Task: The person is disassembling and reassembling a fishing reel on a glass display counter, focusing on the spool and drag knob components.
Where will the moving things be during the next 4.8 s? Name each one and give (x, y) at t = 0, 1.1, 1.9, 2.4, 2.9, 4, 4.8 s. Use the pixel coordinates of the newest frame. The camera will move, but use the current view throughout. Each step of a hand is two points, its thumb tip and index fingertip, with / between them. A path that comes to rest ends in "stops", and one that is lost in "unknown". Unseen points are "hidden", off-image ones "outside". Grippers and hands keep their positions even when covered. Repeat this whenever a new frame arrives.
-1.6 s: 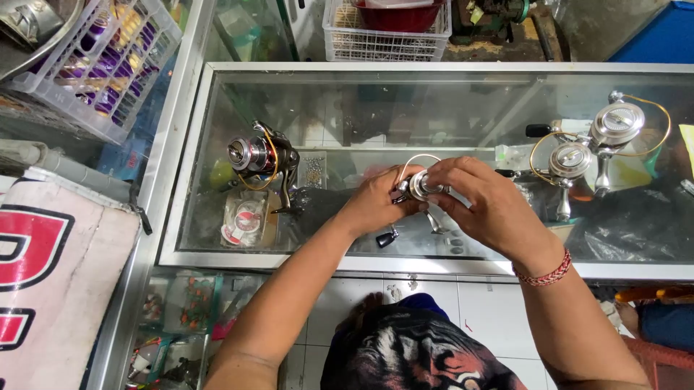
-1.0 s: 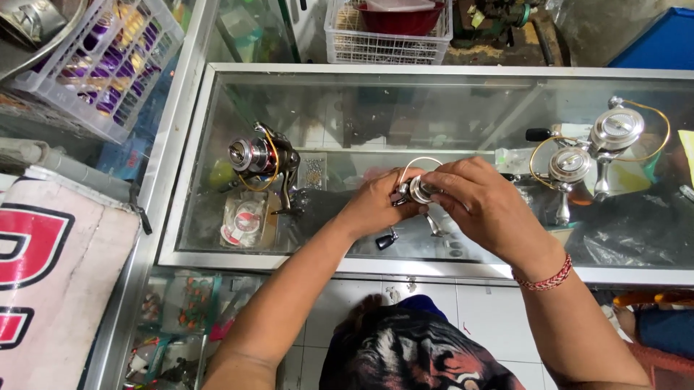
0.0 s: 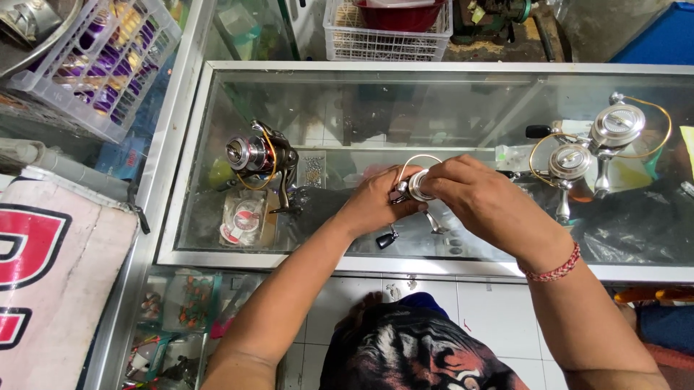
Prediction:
right hand: (436, 192)/(430, 196) (430, 183)/(437, 182) (432, 197)/(428, 198) (429, 189)/(432, 189) (431, 184)/(438, 180) (441, 198)/(417, 182) (427, 201)/(412, 177)

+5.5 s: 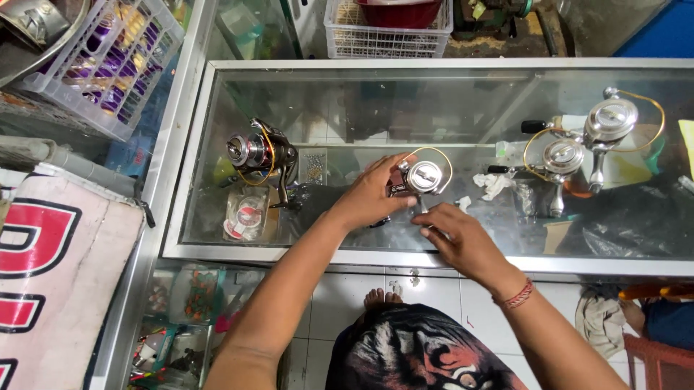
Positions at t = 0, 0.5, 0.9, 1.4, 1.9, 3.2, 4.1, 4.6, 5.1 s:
small silver spinning reel with gold bail: (422, 181) (419, 183) (418, 181) (417, 178) (418, 179) (429, 195) (413, 169) (417, 191) (416, 187)
left hand: (415, 207)/(413, 160) (415, 192)/(423, 173) (422, 189)/(421, 169) (431, 186)/(414, 165) (433, 186)/(413, 165) (378, 192)/(388, 167) (423, 198)/(428, 162) (435, 222)/(440, 188) (433, 213)/(436, 181)
right hand: (422, 232)/(413, 223) (422, 232)/(417, 228) (422, 232)/(417, 229) (421, 233)/(417, 228) (422, 233)/(419, 230) (446, 232)/(438, 235) (461, 187)/(456, 171) (439, 186)/(426, 199) (431, 187)/(429, 183)

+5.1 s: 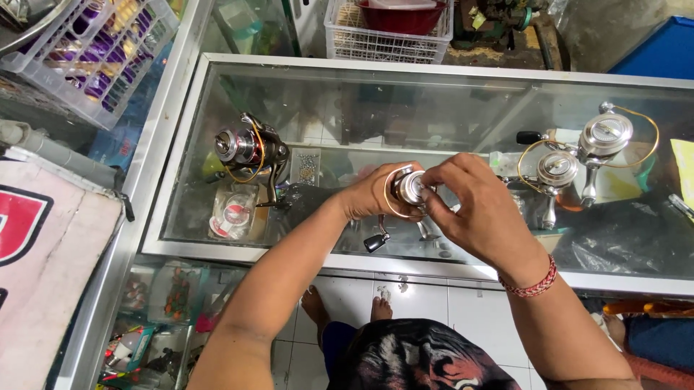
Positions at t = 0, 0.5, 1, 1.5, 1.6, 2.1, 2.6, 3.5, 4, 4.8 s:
small silver spinning reel with gold bail: (408, 191) (411, 195) (415, 182) (404, 181) (405, 181) (407, 173) (408, 170) (407, 173) (409, 174) (407, 182)
crumpled white tissue: (490, 192) (490, 192) (490, 192) (490, 192) (490, 192) (490, 192) (490, 192) (462, 193) (447, 198) hidden
left hand: (424, 219)/(429, 186) (423, 226)/(430, 189) (429, 213)/(428, 178) (421, 209)/(420, 183) (428, 201)/(422, 180) (424, 205)/(418, 172) (426, 198)/(419, 163) (426, 205)/(420, 170) (428, 206)/(422, 170) (432, 214)/(426, 181)
right hand: (423, 191)/(422, 188) (420, 207)/(417, 179) (420, 227)/(423, 200) (392, 204)/(388, 202) (402, 198)/(399, 200) (471, 179)/(471, 174) (456, 234)/(445, 230) (457, 214)/(472, 201) (448, 215)/(440, 202) (431, 180)/(418, 194)

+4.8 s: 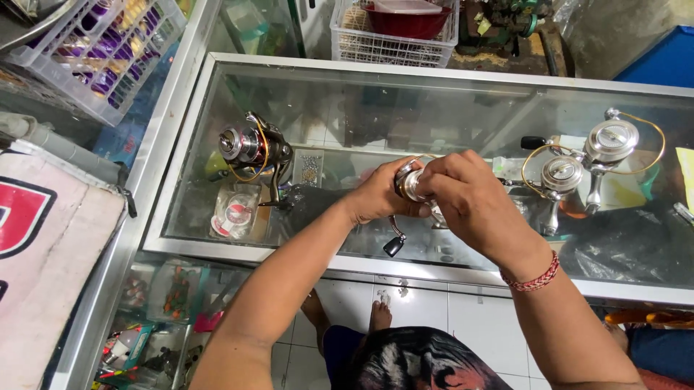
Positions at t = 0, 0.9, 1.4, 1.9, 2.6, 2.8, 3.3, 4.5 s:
small silver spinning reel with gold bail: (411, 184) (418, 187) (410, 175) (457, 187) (451, 175) (421, 181) (409, 181) (281, 123)
left hand: (435, 217)/(429, 183) (432, 215)/(427, 176) (432, 204)/(426, 168) (447, 212)/(454, 164) (393, 202)/(390, 187) (362, 177)/(362, 169) (349, 218)/(351, 208) (256, 208)/(254, 201)
right hand: (435, 182)/(421, 196) (417, 201)/(428, 167) (447, 199)/(455, 175) (457, 235)/(464, 263) (438, 220)/(446, 259) (405, 245)/(422, 274) (396, 246)/(383, 237) (292, 175)/(289, 171)

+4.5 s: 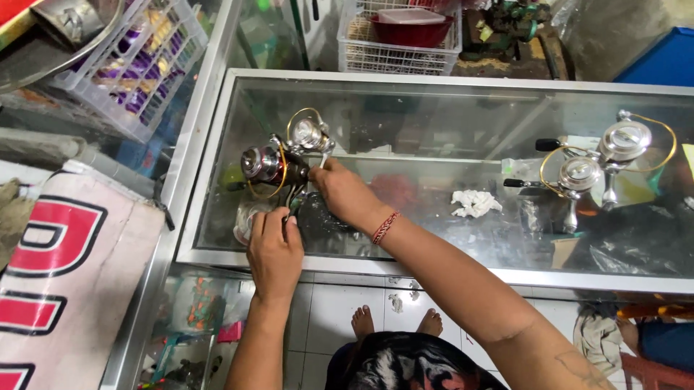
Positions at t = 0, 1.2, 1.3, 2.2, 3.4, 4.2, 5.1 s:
silver spinning reel with slim black knob: (579, 175) (579, 175) (579, 175) (503, 168) (462, 160) (463, 157) (468, 169)
crumpled white tissue: (475, 203) (475, 203) (490, 205) (519, 165) stops
left hand: (290, 217)/(288, 211) (468, 227)/(483, 200) (486, 221)/(497, 194) (476, 170)/(487, 147) (439, 134)/(458, 142) (445, 135)/(457, 141) (452, 141)/(464, 149)
right hand: (318, 185)/(314, 180) (564, 233)/(560, 227) (570, 235)/(563, 231) (489, 226)/(479, 227) (479, 167)/(491, 163) (489, 162)/(488, 146) (485, 162)/(485, 158)

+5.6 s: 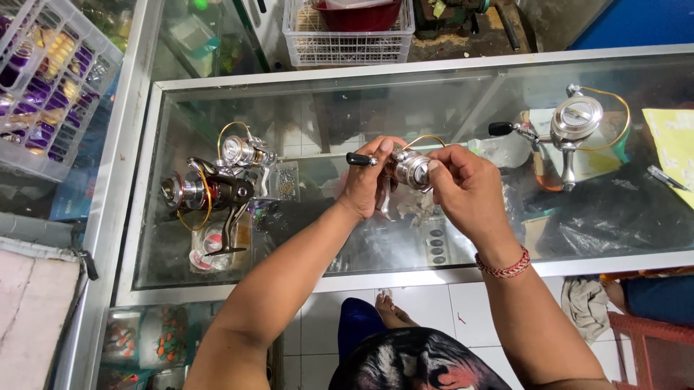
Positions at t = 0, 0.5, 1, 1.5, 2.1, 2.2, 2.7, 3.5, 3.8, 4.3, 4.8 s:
right hand: (434, 165)/(423, 165) (431, 178)/(423, 168) (428, 181)/(423, 167) (426, 183)/(422, 165) (420, 181)/(421, 164) (428, 178)/(421, 166) (428, 178)/(421, 168) (417, 178)/(420, 168) (424, 170)/(421, 169) (419, 181)/(421, 169) (423, 182)/(420, 170)

